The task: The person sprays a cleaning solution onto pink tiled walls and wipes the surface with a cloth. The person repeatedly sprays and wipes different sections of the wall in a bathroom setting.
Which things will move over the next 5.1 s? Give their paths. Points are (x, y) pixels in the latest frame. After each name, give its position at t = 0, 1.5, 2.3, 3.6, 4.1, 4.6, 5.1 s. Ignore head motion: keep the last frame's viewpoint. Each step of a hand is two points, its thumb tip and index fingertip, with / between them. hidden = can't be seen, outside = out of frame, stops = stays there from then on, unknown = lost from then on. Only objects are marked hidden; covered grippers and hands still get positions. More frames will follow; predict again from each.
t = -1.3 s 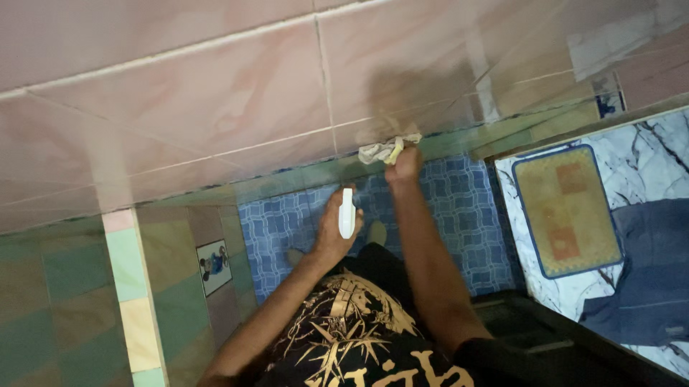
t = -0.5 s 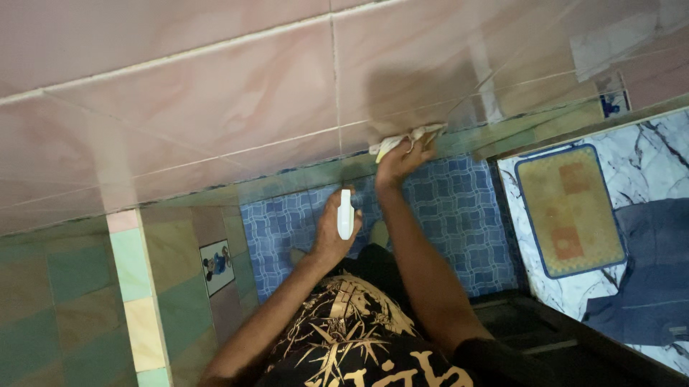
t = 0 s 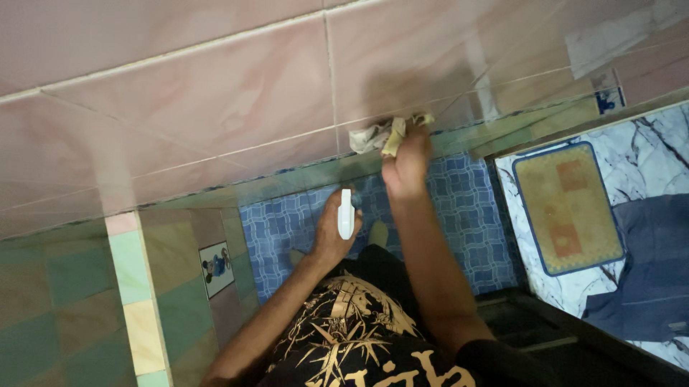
off-white cleaning cloth: (388, 133) (374, 134) (363, 154) (360, 160) (351, 136) (354, 160) (346, 164)
right hand: (413, 120)/(404, 108) (387, 123)/(392, 109) (380, 138)/(369, 135) (375, 142)/(366, 141) (381, 119)/(364, 109) (377, 139)/(360, 136) (364, 145)/(352, 144)

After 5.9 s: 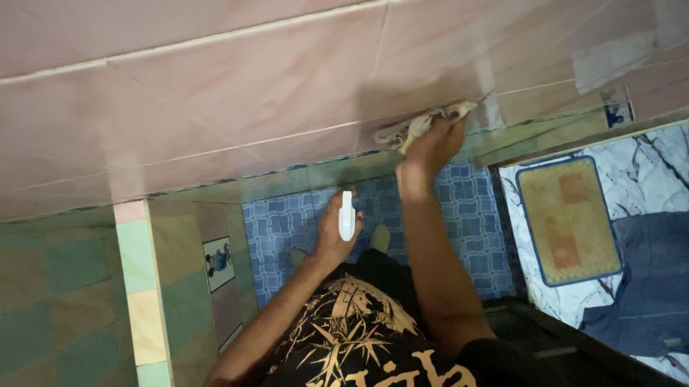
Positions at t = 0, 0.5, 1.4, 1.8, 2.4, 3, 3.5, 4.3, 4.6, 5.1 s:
white spray bottle: (347, 217) (348, 215) (340, 213) (343, 216) (341, 232) (343, 227) (331, 251) (328, 231) (343, 226) (350, 223)
off-white cleaning cloth: (421, 125) (387, 131) (383, 150) (371, 145) (472, 202) (536, 165) (363, 118) (384, 108) (398, 93) (383, 128)
left hand: (358, 218)/(351, 192) (358, 214)/(350, 189) (352, 213)/(346, 189) (354, 214)/(346, 190) (359, 226)/(347, 198) (361, 224)/(345, 207) (349, 244)/(335, 223) (346, 225)/(324, 198) (358, 229)/(341, 196) (364, 227)/(348, 194)
right hand: (450, 114)/(451, 95) (399, 122)/(412, 106) (401, 130)/(393, 125) (395, 130)/(380, 129) (522, 197)/(490, 159) (507, 186)/(600, 167) (350, 144)/(340, 134) (356, 137)/(352, 126) (361, 128)/(359, 112) (360, 151)/(354, 140)

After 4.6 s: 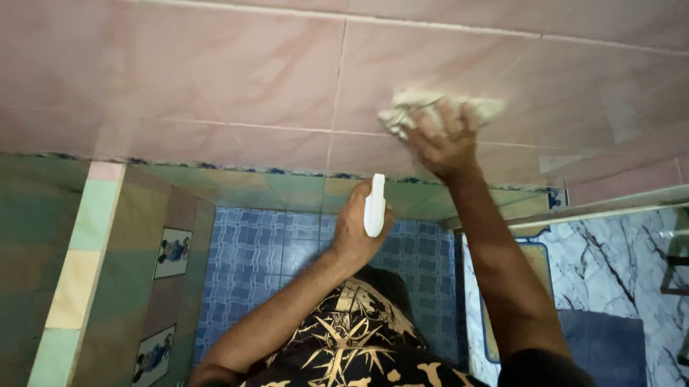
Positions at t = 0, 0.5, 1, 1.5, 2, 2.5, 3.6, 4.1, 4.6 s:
off-white cleaning cloth: (436, 111) (411, 141) (357, 150) (480, 60) (427, 152) (502, 62) (408, 143) (449, 64) (411, 133)
right hand: (398, 134)/(402, 119) (388, 158)/(385, 147) (343, 168)/(337, 158) (431, 86)/(439, 81) (399, 161)/(395, 157) (465, 90)/(473, 72) (379, 159)/(381, 149) (409, 93)/(406, 88) (381, 150)/(381, 143)

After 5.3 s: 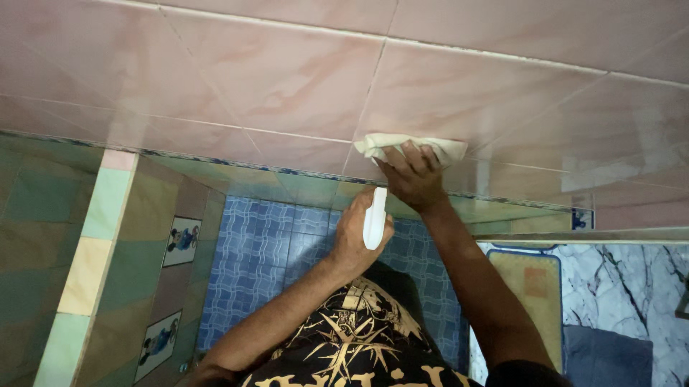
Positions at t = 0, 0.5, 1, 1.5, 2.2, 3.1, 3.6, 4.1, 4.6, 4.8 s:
off-white cleaning cloth: (410, 147) (452, 62) (398, 145) (436, 90) (378, 140) (372, 127) (437, 65) (476, 76) (398, 138) (395, 136)
right hand: (376, 162)/(376, 155) (403, 90)/(405, 88) (379, 168)/(398, 147) (423, 113)/(439, 94) (371, 151)/(372, 139) (365, 138)/(367, 125) (408, 90)/(435, 62) (438, 86)/(475, 78) (374, 149)/(375, 141) (375, 151)/(378, 139)

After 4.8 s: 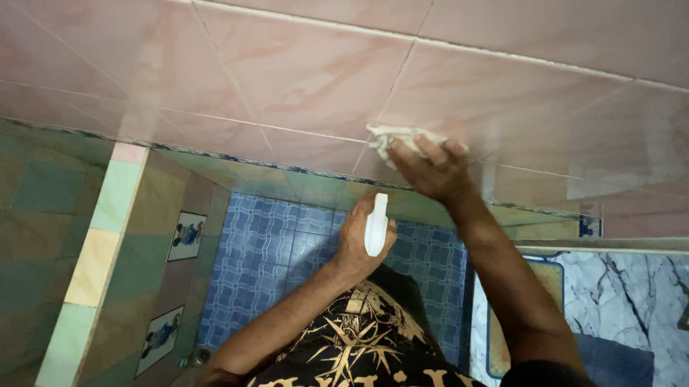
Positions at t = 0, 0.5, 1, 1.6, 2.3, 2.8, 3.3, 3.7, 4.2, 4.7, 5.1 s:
off-white cleaning cloth: (411, 141) (434, 89) (413, 141) (417, 139) (505, 65) (428, 158) (530, 88) (440, 164) (539, 77) (435, 159) (523, 95)
left hand: (390, 224)/(386, 196) (391, 221)/(383, 194) (392, 224)/(388, 195) (393, 220)/(383, 188) (393, 223)/(386, 194) (397, 226)/(390, 196) (398, 226)/(395, 198) (400, 227)/(394, 198) (399, 226)/(397, 197) stops
right hand: (390, 155)/(394, 144) (410, 112)/(424, 95) (390, 149)/(395, 140) (383, 151)/(389, 139) (459, 88)/(489, 82) (404, 171)/(407, 163) (489, 94)/(512, 90) (411, 172)/(414, 166) (486, 89)/(523, 88) (432, 168)/(427, 165) (483, 104)/(514, 97)

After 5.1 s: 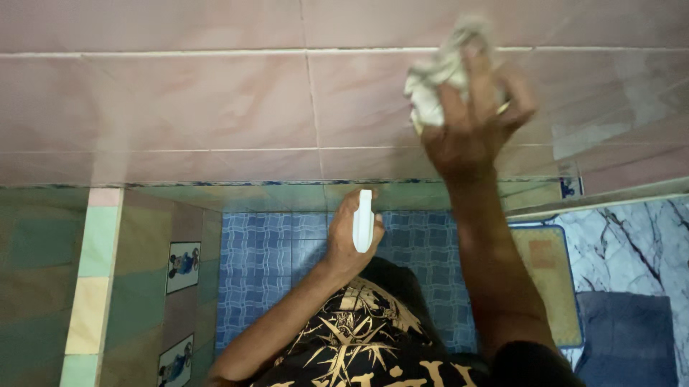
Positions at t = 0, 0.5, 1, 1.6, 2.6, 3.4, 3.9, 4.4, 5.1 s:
off-white cleaning cloth: (452, 77) (406, 153) (497, 73) (421, 157) (414, 150) (401, 156) (432, 65) (395, 151) (397, 131)
right hand: (419, 93)/(445, 81) (401, 157)/(405, 153) (470, 104)/(495, 77) (417, 162)/(422, 150) (392, 160)/(397, 154) (375, 171)/(376, 166) (402, 95)/(419, 90) (376, 168)/(372, 161) (375, 147)/(380, 143)

